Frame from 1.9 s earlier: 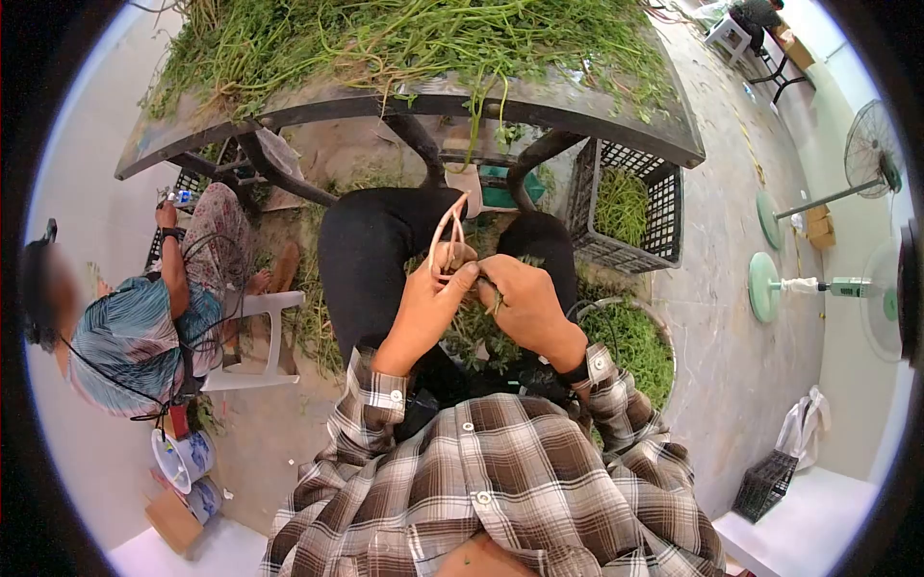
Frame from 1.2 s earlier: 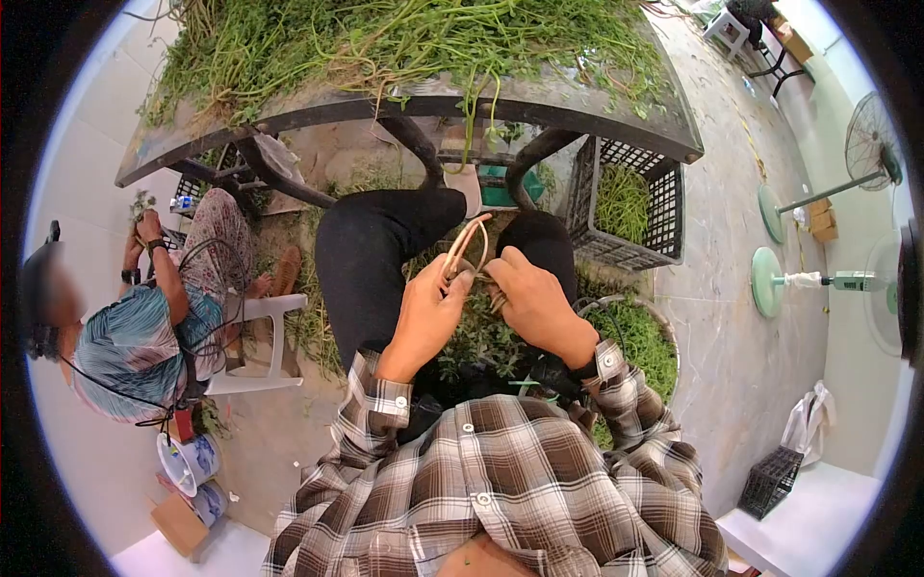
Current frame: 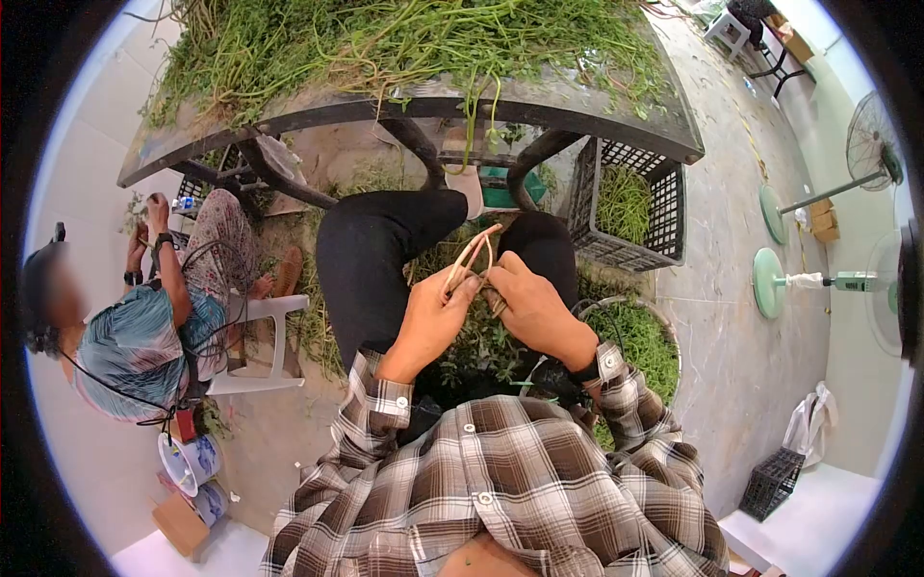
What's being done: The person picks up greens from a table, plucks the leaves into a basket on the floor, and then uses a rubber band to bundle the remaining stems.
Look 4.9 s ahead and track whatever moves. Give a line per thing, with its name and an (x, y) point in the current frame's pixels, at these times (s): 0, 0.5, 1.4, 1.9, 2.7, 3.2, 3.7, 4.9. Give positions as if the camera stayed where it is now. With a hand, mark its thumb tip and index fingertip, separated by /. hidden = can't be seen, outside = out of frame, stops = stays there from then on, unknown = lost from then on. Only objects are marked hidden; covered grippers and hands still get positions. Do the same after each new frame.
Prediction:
leafy sprig with pinkish stems: (475, 283) (479, 286) (481, 290) (483, 295) (481, 299) stops
left hand: (477, 282)/(465, 298) (481, 284)/(470, 297) (482, 289)/(474, 301) (484, 295)/(477, 302) (484, 297)/(472, 311) stops
right hand: (493, 296)/(495, 284) (500, 302)/(497, 291) (502, 312)/(499, 299) (502, 315)/(499, 303) (503, 320)/(493, 306) (502, 321)/(494, 306) (502, 322)/(492, 307) (492, 318)/(491, 311)

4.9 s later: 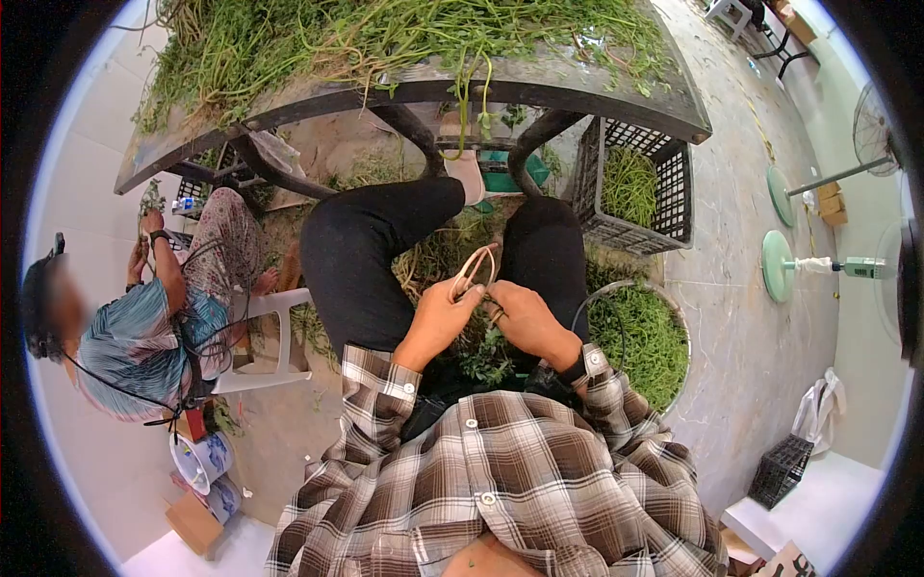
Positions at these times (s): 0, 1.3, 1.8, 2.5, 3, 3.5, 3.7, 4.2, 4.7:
right hand: (493, 307)/(493, 300) (481, 301)/(489, 302) stops

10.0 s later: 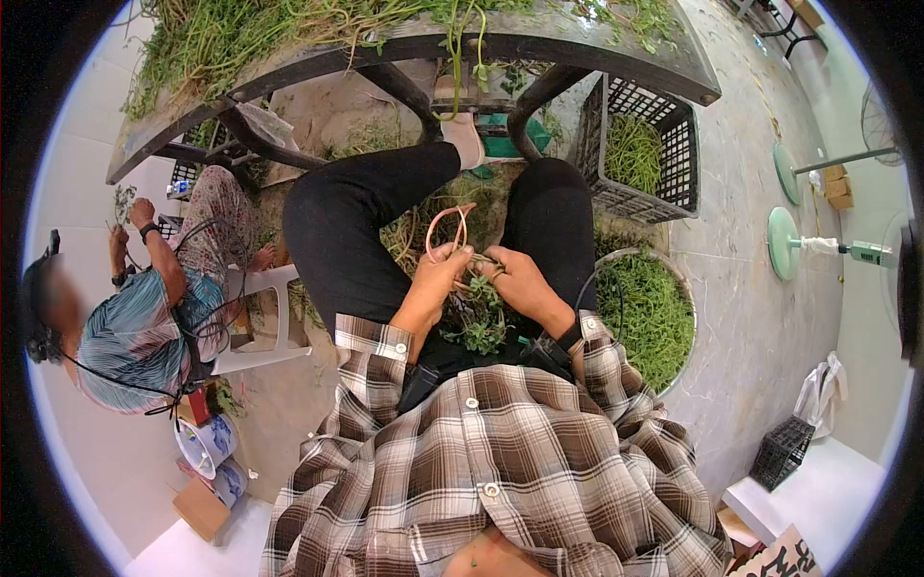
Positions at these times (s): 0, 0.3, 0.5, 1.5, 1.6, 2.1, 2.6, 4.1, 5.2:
left hand: (469, 246)/(465, 263) (469, 245)/(464, 263) (469, 245)/(464, 263) (472, 248)/(466, 268) (476, 248)/(468, 269) (481, 260)/(479, 276) (470, 246)/(472, 260) (457, 247)/(454, 267) (455, 247)/(458, 251)

